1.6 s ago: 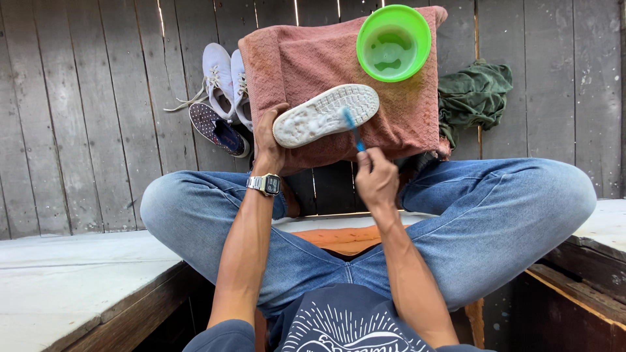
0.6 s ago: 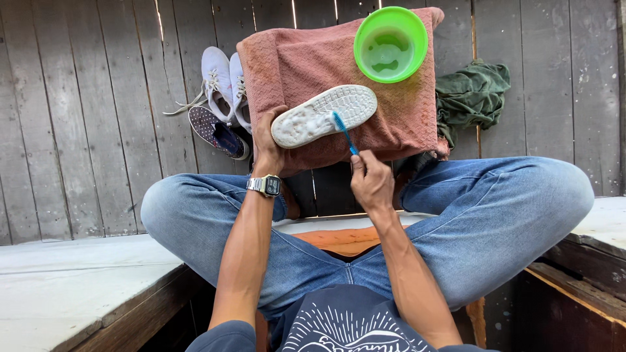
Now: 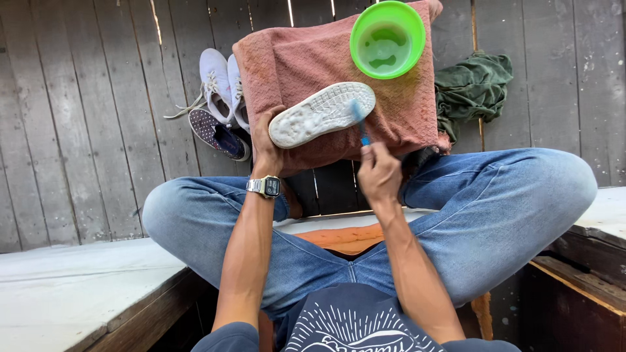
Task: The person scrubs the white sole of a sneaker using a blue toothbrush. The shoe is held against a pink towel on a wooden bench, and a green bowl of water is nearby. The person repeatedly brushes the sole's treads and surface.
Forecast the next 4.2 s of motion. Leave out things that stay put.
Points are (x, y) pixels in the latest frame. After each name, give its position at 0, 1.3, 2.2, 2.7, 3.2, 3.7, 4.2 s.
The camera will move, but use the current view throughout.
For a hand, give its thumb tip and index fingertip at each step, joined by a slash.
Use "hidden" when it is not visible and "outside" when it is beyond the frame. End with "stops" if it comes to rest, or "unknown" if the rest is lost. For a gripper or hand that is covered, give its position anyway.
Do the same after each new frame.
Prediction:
blue toothbrush: (362, 129) (349, 134) (341, 133) (351, 125) (351, 125) (342, 130) (360, 118)
right hand: (369, 147)/(366, 152) (356, 152)/(355, 158) (349, 155)/(347, 159) (359, 145)/(355, 149) (354, 148)/(351, 153) (349, 150)/(347, 156) (365, 138)/(360, 143)

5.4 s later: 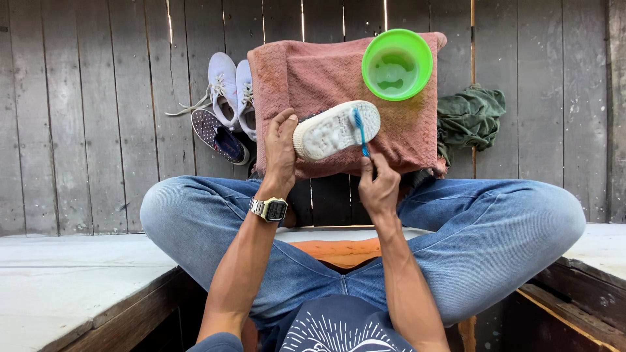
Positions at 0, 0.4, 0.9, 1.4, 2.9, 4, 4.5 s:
blue toothbrush: (363, 138) (374, 135) (376, 136) (365, 138) (374, 141) (377, 142) (362, 149)
left hand: (292, 117)/(290, 111) (292, 116)/(294, 111) (292, 117)/(295, 111) (292, 117)/(296, 110) (291, 118)/(295, 112) (290, 118)/(293, 114) (280, 119)/(284, 114)
right hand: (368, 155)/(364, 159) (376, 154)/(372, 159) (375, 156)/(372, 160) (369, 154)/(367, 158) (376, 160)/(372, 166) (377, 161)/(374, 165) (366, 169)/(362, 174)

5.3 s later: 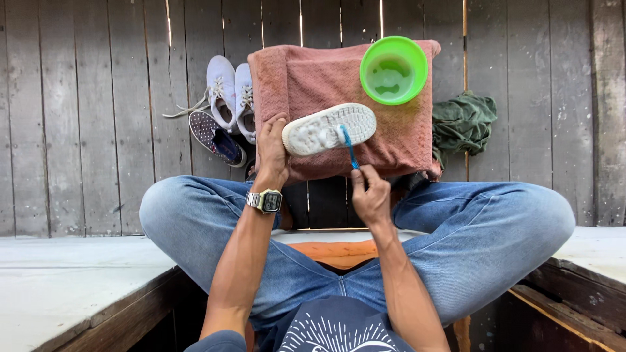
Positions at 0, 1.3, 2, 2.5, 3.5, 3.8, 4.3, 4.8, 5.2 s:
blue toothbrush: (350, 151) (358, 140) (367, 138) (348, 148) (355, 160) (363, 155) (363, 154) (373, 144) (374, 143)
left hand: (283, 119)/(284, 114) (289, 119)/(291, 111) (291, 120)/(294, 111) (290, 118)/(294, 111) (289, 122)/(292, 114) (290, 123)/(292, 119) (292, 124)/(296, 120) (288, 126)/(291, 123) (290, 123)/(297, 120)
right hand: (356, 169)/(353, 173) (361, 158)/(356, 167) (367, 159)/(363, 165) (354, 166)/(351, 171) (358, 179)/(357, 186) (366, 174)/(363, 180) (371, 172)/(370, 177) (378, 164)/(378, 169) (382, 163)/(380, 166)

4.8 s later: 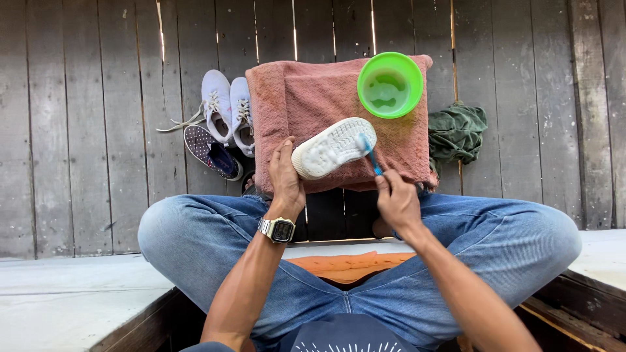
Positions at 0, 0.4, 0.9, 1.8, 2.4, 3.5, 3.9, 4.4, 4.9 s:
blue toothbrush: (373, 158) (374, 158) (373, 158) (369, 156) (385, 151) (377, 150) (368, 155) (352, 164) (372, 156)
right hand: (379, 178)/(379, 184) (383, 177)/(380, 180) (379, 175)/(380, 179) (375, 174)/(374, 178) (388, 169)/(386, 172) (381, 169)/(380, 172) (372, 175)/(371, 179) (361, 183)/(363, 186) (377, 174)/(376, 180)

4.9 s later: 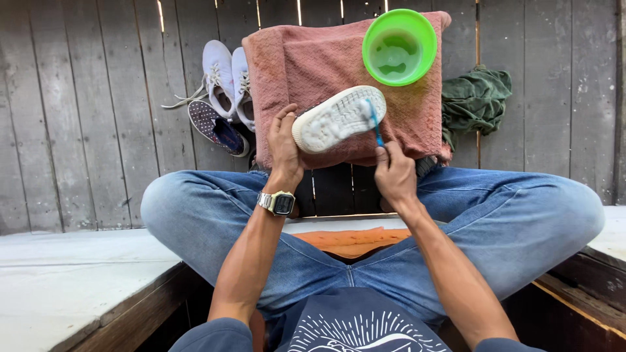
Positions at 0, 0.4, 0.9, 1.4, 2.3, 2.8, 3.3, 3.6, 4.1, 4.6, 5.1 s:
blue toothbrush: (377, 128) (394, 125) (359, 145) (352, 143) (375, 126) (360, 136) (345, 146) (359, 134) (378, 126) (379, 124) (356, 136)
right hand: (381, 148)/(380, 154) (397, 147)/(394, 155) (363, 166)/(359, 178) (361, 165)/(363, 166) (381, 146)/(382, 153) (369, 159)/(371, 163) (355, 167)/(359, 172) (366, 158)/(368, 164) (379, 148)/(380, 156) (383, 146)/(382, 154) (366, 159)/(365, 165)

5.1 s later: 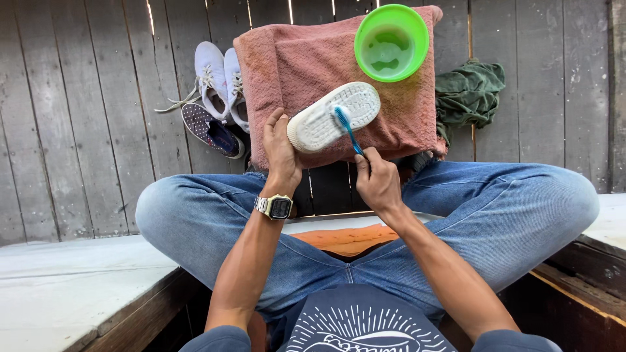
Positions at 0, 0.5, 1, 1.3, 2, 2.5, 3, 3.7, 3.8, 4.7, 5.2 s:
blue toothbrush: (350, 134) (337, 147) (367, 128) (366, 130) (360, 130) (352, 130) (342, 143) (357, 129) (362, 128) (369, 121) (350, 140)
right hand: (361, 156)/(360, 163) (349, 169)/(351, 174) (373, 148)/(372, 155) (371, 151)/(372, 156) (367, 151)/(368, 158) (361, 154)/(361, 161) (352, 164)/(354, 171) (363, 152)/(365, 159) (366, 151)/(368, 157) (374, 144)/(371, 152) (359, 163)/(358, 170)

